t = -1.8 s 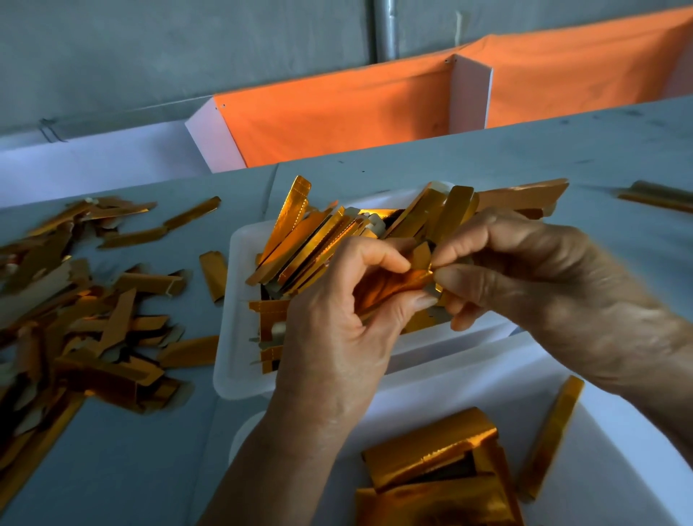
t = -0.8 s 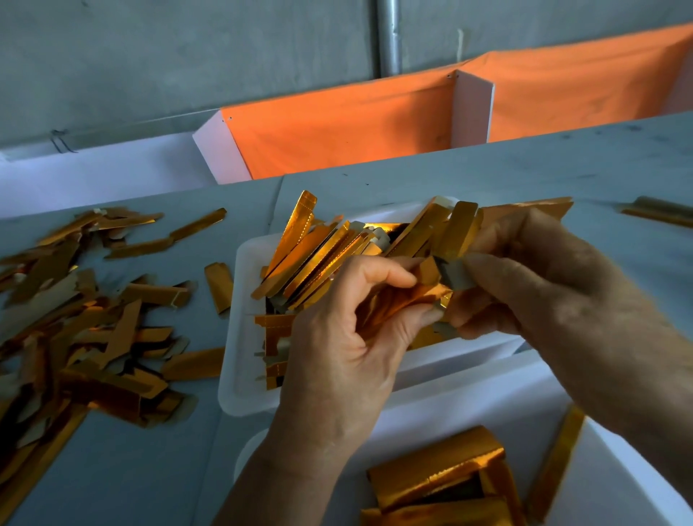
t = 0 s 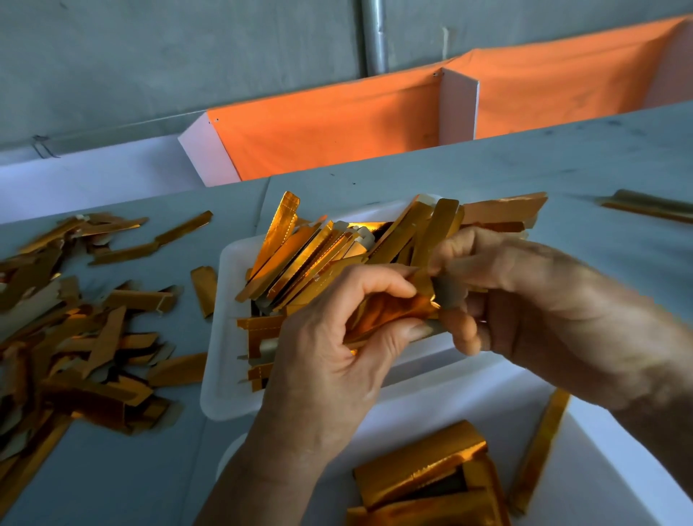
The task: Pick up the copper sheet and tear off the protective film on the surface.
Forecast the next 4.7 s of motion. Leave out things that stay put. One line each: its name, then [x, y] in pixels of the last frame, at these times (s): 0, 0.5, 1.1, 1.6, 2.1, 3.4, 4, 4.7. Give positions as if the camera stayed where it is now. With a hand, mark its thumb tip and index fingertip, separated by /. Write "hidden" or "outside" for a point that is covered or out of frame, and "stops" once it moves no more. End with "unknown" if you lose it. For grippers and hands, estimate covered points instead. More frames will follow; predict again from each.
left hand: [428, 320]/[416, 284] [430, 320]/[418, 283] [427, 324]/[415, 289] [421, 316]/[408, 284] [424, 325]/[418, 294] [423, 329]/[414, 295] [424, 326]/[422, 289] [415, 312]/[402, 279]
right hand: [446, 271]/[435, 273] [453, 289]/[444, 278] [445, 297]/[437, 280] [445, 309]/[437, 274] [440, 314]/[439, 293] [452, 310]/[432, 299] [455, 292]/[439, 292] [438, 297]/[419, 270]

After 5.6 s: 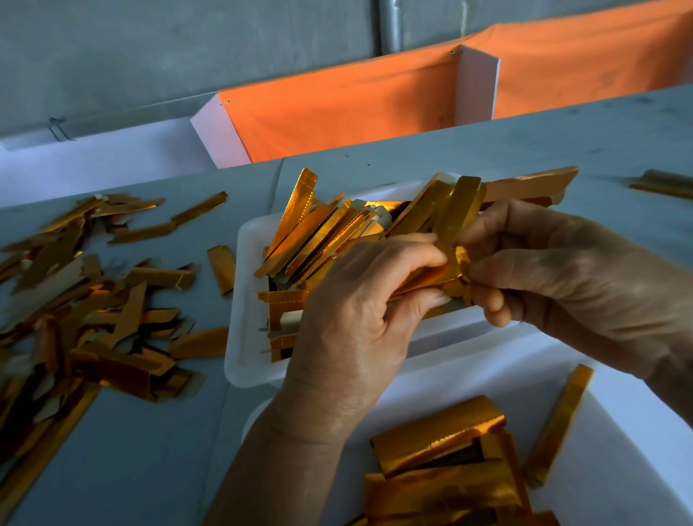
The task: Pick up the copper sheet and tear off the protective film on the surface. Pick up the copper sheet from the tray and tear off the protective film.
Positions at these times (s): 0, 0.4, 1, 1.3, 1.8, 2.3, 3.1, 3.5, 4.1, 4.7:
shiny copper-gold sheet: [422, 279] [430, 281] [428, 286] [420, 283] [421, 287] [431, 286] [436, 295] [446, 374] [461, 495] [461, 495]
left hand: [441, 287]/[435, 254] [449, 294]/[444, 257] [460, 298]/[450, 259] [454, 288]/[444, 251] [459, 292]/[446, 265] [461, 293]/[456, 260] [467, 307]/[455, 278] unknown
right hand: [481, 282]/[457, 252] [487, 266]/[462, 261] [489, 263]/[475, 258] [470, 255]/[451, 251] [472, 253]/[461, 255] [478, 262]/[461, 258] [495, 276]/[476, 268] unknown

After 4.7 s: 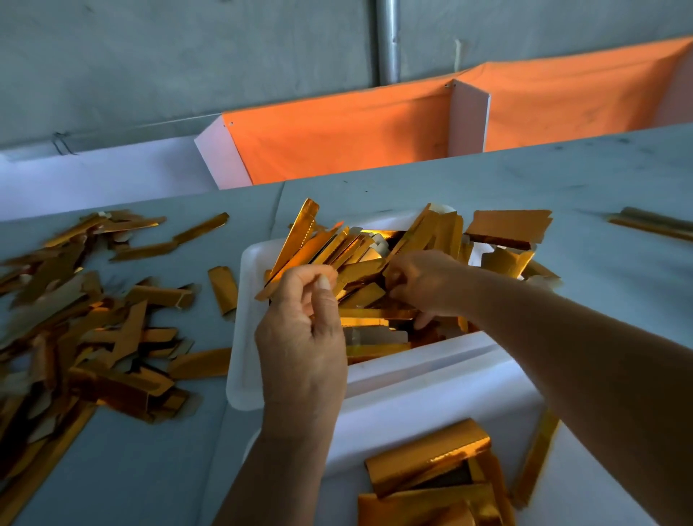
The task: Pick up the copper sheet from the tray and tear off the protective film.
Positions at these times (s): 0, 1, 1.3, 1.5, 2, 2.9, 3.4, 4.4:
copper-gold sheet with end flaps: hidden [397, 259] [427, 208] [413, 272] [420, 315] [434, 321] [430, 291] [441, 298]
left hand: [325, 275]/[337, 268] [314, 278]/[333, 266] [360, 279]/[360, 260] [356, 255]/[326, 218] [430, 321]/[420, 280] [442, 316]/[466, 309] [450, 312]/[408, 249] [438, 310]/[437, 250]
right hand: [390, 297]/[389, 292] [395, 252]/[393, 249] [471, 199]/[470, 198] [458, 231]/[464, 227] [478, 266]/[462, 276] [477, 278]/[463, 282] [480, 265]/[470, 283] [495, 291]/[476, 275]

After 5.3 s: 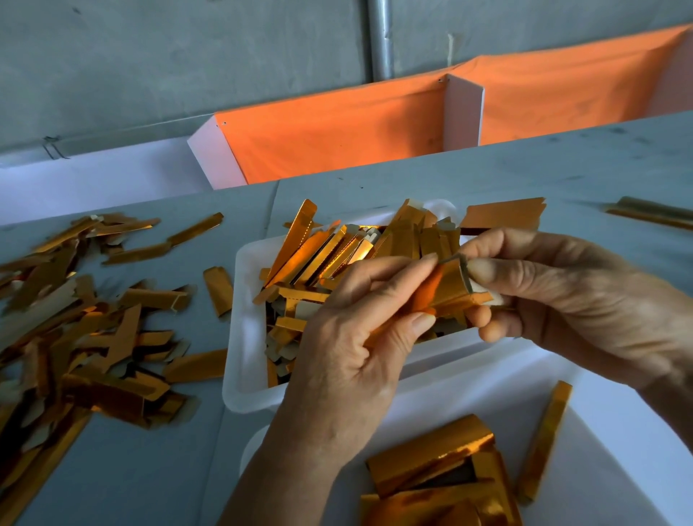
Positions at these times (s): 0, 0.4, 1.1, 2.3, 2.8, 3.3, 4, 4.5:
copper-gold sheet with end flaps: [431, 295] [435, 304] [411, 293] [428, 298] [427, 299] [422, 296] [420, 290] [415, 301]
left hand: [427, 308]/[434, 248] [438, 319]/[442, 261] [430, 307]/[415, 240] [429, 314]/[425, 250] [425, 311]/[422, 255] [422, 310]/[416, 248] [422, 301]/[413, 240] [424, 310]/[424, 278]
right hand: [486, 273]/[464, 272] [471, 285]/[460, 291] [481, 275]/[451, 270] [494, 272]/[451, 266] [461, 285]/[467, 280] [462, 283]/[449, 281] [476, 279]/[451, 264] [462, 298]/[454, 276]

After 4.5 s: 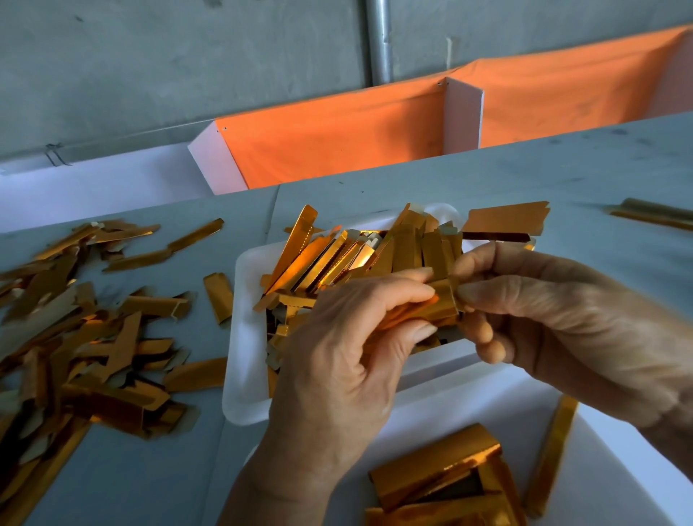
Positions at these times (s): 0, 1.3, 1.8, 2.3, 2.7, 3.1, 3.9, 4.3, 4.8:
copper-gold sheet with end flaps: [418, 310] hidden hidden [406, 296] [405, 303] [410, 311] [411, 308] [416, 312] [428, 318]
left hand: [427, 319]/[427, 286] [356, 325]/[380, 306] [356, 310]/[376, 296] [414, 311]/[407, 277] [443, 319]/[420, 272] [457, 331]/[427, 289] [443, 320]/[420, 290] [439, 324]/[424, 292] [445, 327]/[436, 294]
right hand: [467, 308]/[458, 284] [364, 334]/[365, 324] [358, 347]/[375, 342] [463, 294]/[449, 269] [472, 303]/[443, 268] [469, 294]/[452, 278] [476, 298]/[452, 283] [471, 302]/[451, 289] [460, 295]/[464, 294]

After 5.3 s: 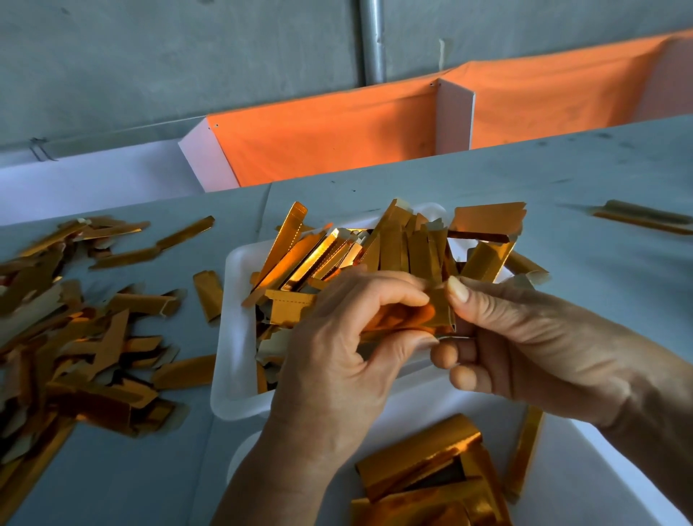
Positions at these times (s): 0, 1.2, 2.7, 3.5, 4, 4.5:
copper-gold sheet with end flaps: [405, 316] [396, 297] [408, 307] [428, 310] [430, 317] [427, 326]
left hand: [436, 328]/[423, 294] [394, 308]/[383, 240] [435, 322]/[432, 261] [441, 316]/[456, 251] unknown
right hand: [449, 288]/[409, 307] [412, 303]/[416, 282] [471, 268]/[438, 286] [457, 278]/[449, 294] [461, 264]/[474, 291] [461, 257]/[441, 295]

